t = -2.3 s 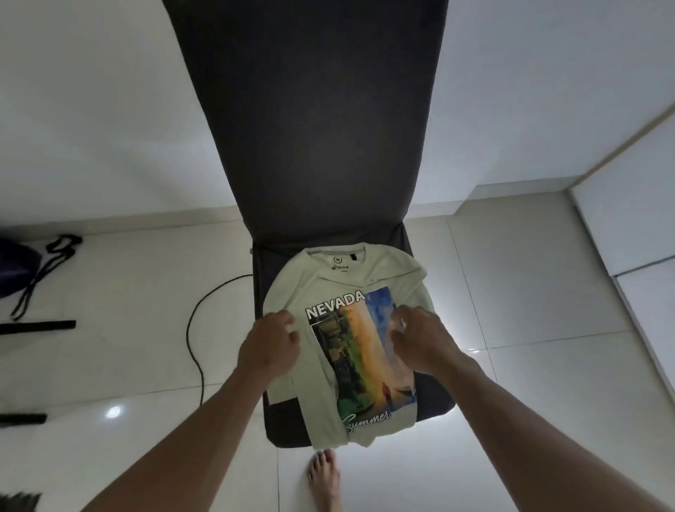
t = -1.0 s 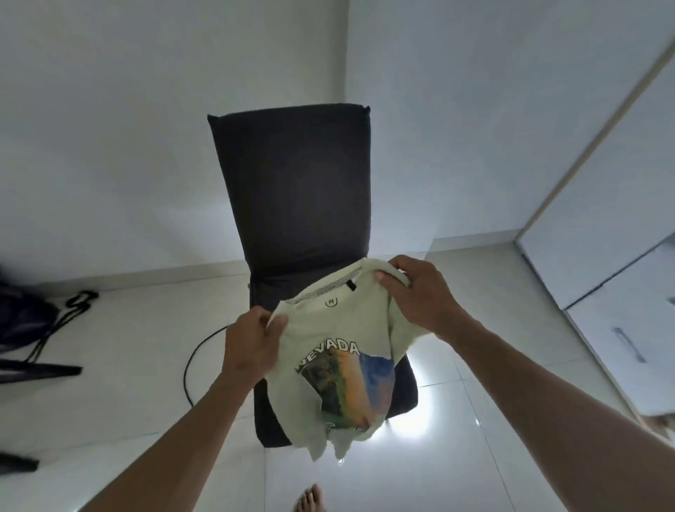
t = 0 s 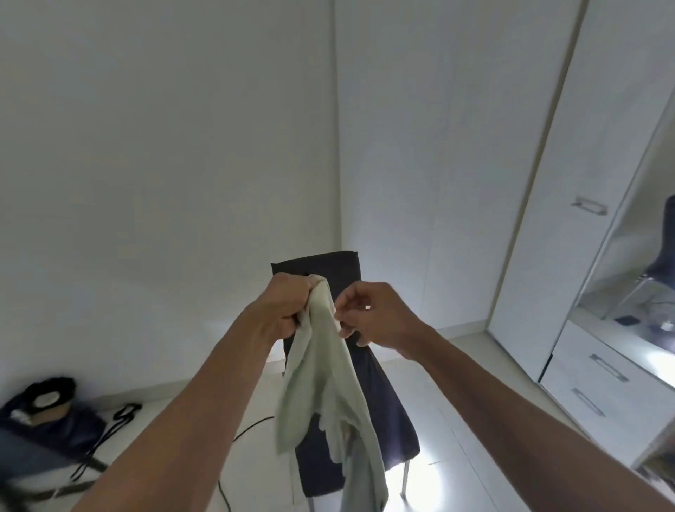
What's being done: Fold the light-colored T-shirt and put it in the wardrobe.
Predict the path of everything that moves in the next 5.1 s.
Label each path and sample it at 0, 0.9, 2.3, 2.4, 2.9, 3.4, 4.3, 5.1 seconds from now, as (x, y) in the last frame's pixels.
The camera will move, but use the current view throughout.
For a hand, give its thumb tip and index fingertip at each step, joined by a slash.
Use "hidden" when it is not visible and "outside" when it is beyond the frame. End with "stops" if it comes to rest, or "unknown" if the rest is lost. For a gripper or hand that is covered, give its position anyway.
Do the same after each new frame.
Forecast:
light green printed T-shirt: (329, 396) (288, 403) (310, 424) (311, 427) (296, 393) (289, 390) (339, 416) outside
left hand: (317, 285)/(326, 295) (220, 243)/(212, 245) (181, 284)/(183, 296) (181, 286)/(183, 297) (188, 282)/(186, 299) (199, 283)/(188, 293) (225, 342)/(203, 359) (251, 445)/(231, 458)
right hand: (344, 319)/(336, 306) (367, 329)/(353, 327) (379, 317)/(389, 296) (387, 304)/(390, 297) (383, 279)/(386, 290) (376, 278)/(407, 287) (440, 299)/(453, 314) (450, 391)/(471, 395)

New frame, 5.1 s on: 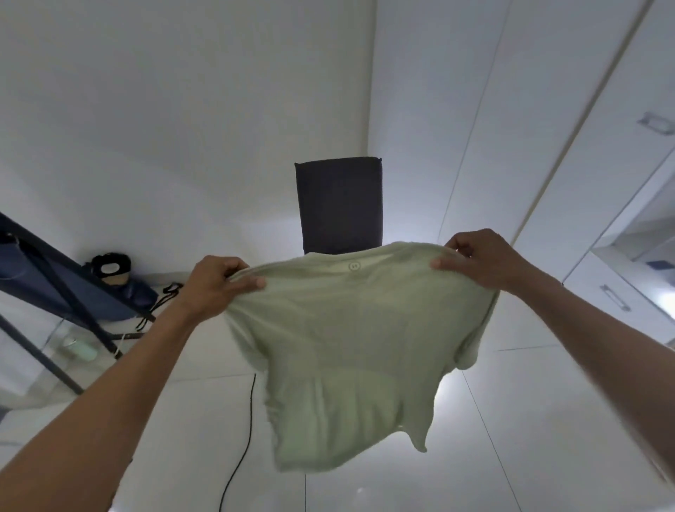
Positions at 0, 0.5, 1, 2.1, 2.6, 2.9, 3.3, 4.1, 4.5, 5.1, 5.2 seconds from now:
light green printed T-shirt: (353, 348) (352, 359) (361, 304) (353, 303) (352, 300) (349, 297) (346, 301) (335, 305) (336, 305) (355, 304) (357, 305)
left hand: (264, 280)/(249, 287) (258, 310)/(259, 315) (300, 275)/(302, 276) (343, 290)/(342, 282) (340, 293)/(338, 279) (325, 303)/(334, 295) (303, 326)/(321, 317) (302, 337)/(303, 335) (298, 313)/(304, 311) (343, 285)/(349, 290) (349, 286)/(355, 290)
right hand: (432, 261)/(450, 266) (431, 295)/(442, 304) (403, 255)/(402, 260) (366, 289)/(367, 284) (377, 296)/(388, 291) (347, 315)/(361, 310) (308, 341)/(327, 331) (296, 353)/(296, 354) (306, 362)/(307, 358) (342, 366)/(350, 364) (349, 366)/(356, 364)

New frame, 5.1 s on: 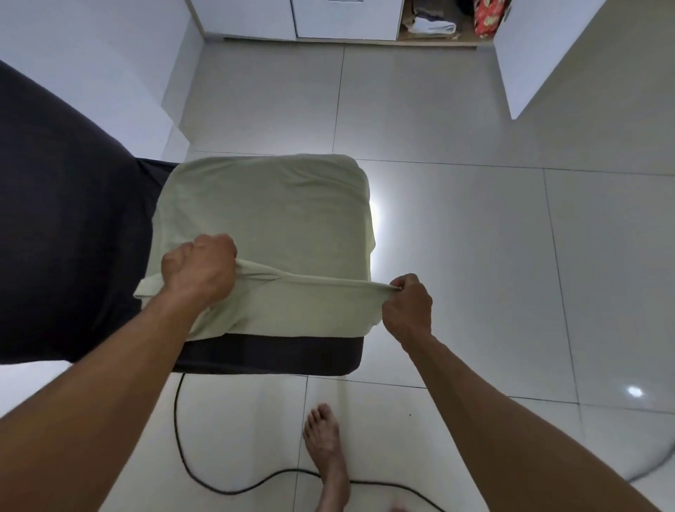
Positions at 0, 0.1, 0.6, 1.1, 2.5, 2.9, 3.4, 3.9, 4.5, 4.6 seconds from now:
light green printed T-shirt: (269, 245) (270, 242) (265, 239) (259, 238) (255, 244) stops
left hand: (209, 259)/(223, 250) (215, 246)/(225, 236) (223, 234)/(224, 224) (230, 237)/(216, 225) (134, 306)/(139, 285) (147, 333)/(137, 312) (190, 291)/(167, 272) (198, 257)/(185, 260) (143, 295)/(151, 280) (130, 284)/(139, 272)
right hand: (400, 307)/(392, 290) (398, 293)/(389, 280) (377, 262)/(375, 242) (238, 228)/(251, 229) (246, 251)/(273, 222) (241, 231)/(257, 230) (241, 217)/(251, 217) (252, 214)/(257, 207) (264, 211)/(254, 197) (264, 211)/(255, 197)

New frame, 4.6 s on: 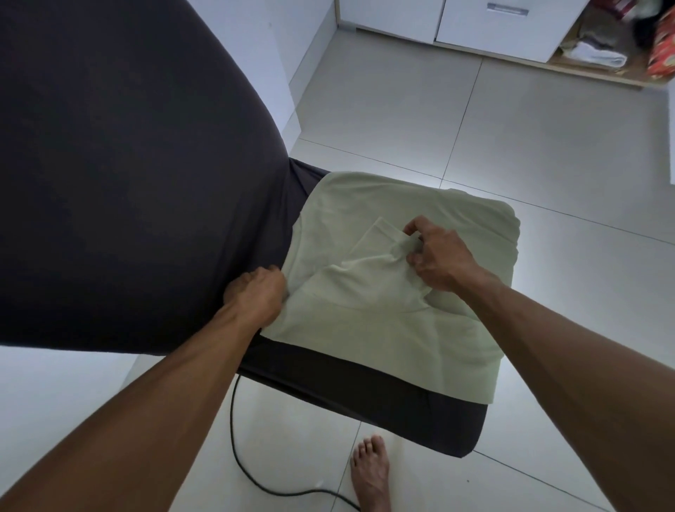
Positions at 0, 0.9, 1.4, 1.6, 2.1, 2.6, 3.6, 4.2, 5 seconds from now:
light green printed T-shirt: (392, 283) (397, 282) (399, 286) (396, 283) (402, 279) (399, 278) (413, 276) (423, 275) (411, 268)
left hand: (262, 292)/(267, 279) (371, 239)/(357, 229) (332, 291)/(312, 287) (341, 283)/(323, 267) (352, 272)/(324, 242) (349, 284)/(323, 244) (453, 318)/(446, 310) (457, 316)/(449, 301) (473, 318)/(448, 302)
right hand: (414, 252)/(405, 232) (420, 270)/(423, 266) (415, 333)/(438, 333) (409, 326)/(433, 319) (421, 320)/(438, 319) (429, 317)/(440, 313) (515, 343)/(515, 334) (521, 335)/(520, 323) (503, 302)/(499, 291)

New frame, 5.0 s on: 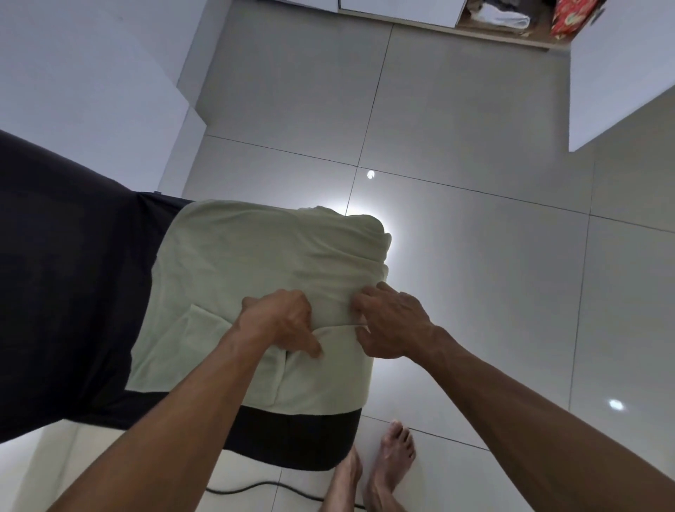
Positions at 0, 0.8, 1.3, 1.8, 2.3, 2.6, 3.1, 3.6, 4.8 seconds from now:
light green printed T-shirt: (264, 306) (264, 307) (266, 304) (260, 306) (256, 312) (259, 310) (279, 306) (277, 298) (256, 330)
left hand: (321, 351)/(301, 336) (232, 326)/(244, 306) (175, 313)/(167, 304) (120, 375)/(124, 364) (209, 316)/(205, 308) (292, 238)/(283, 223) (344, 211)/(331, 217) (326, 206)/(321, 195) (229, 339)/(223, 333)
right hand: (357, 325)/(357, 313) (293, 334)/(306, 315) (248, 327)/(257, 315) (243, 397)/(238, 392) (282, 285)/(284, 282) (350, 221)/(351, 205) (358, 206)/(363, 213) (377, 217)/(394, 211) (339, 324)/(331, 314)

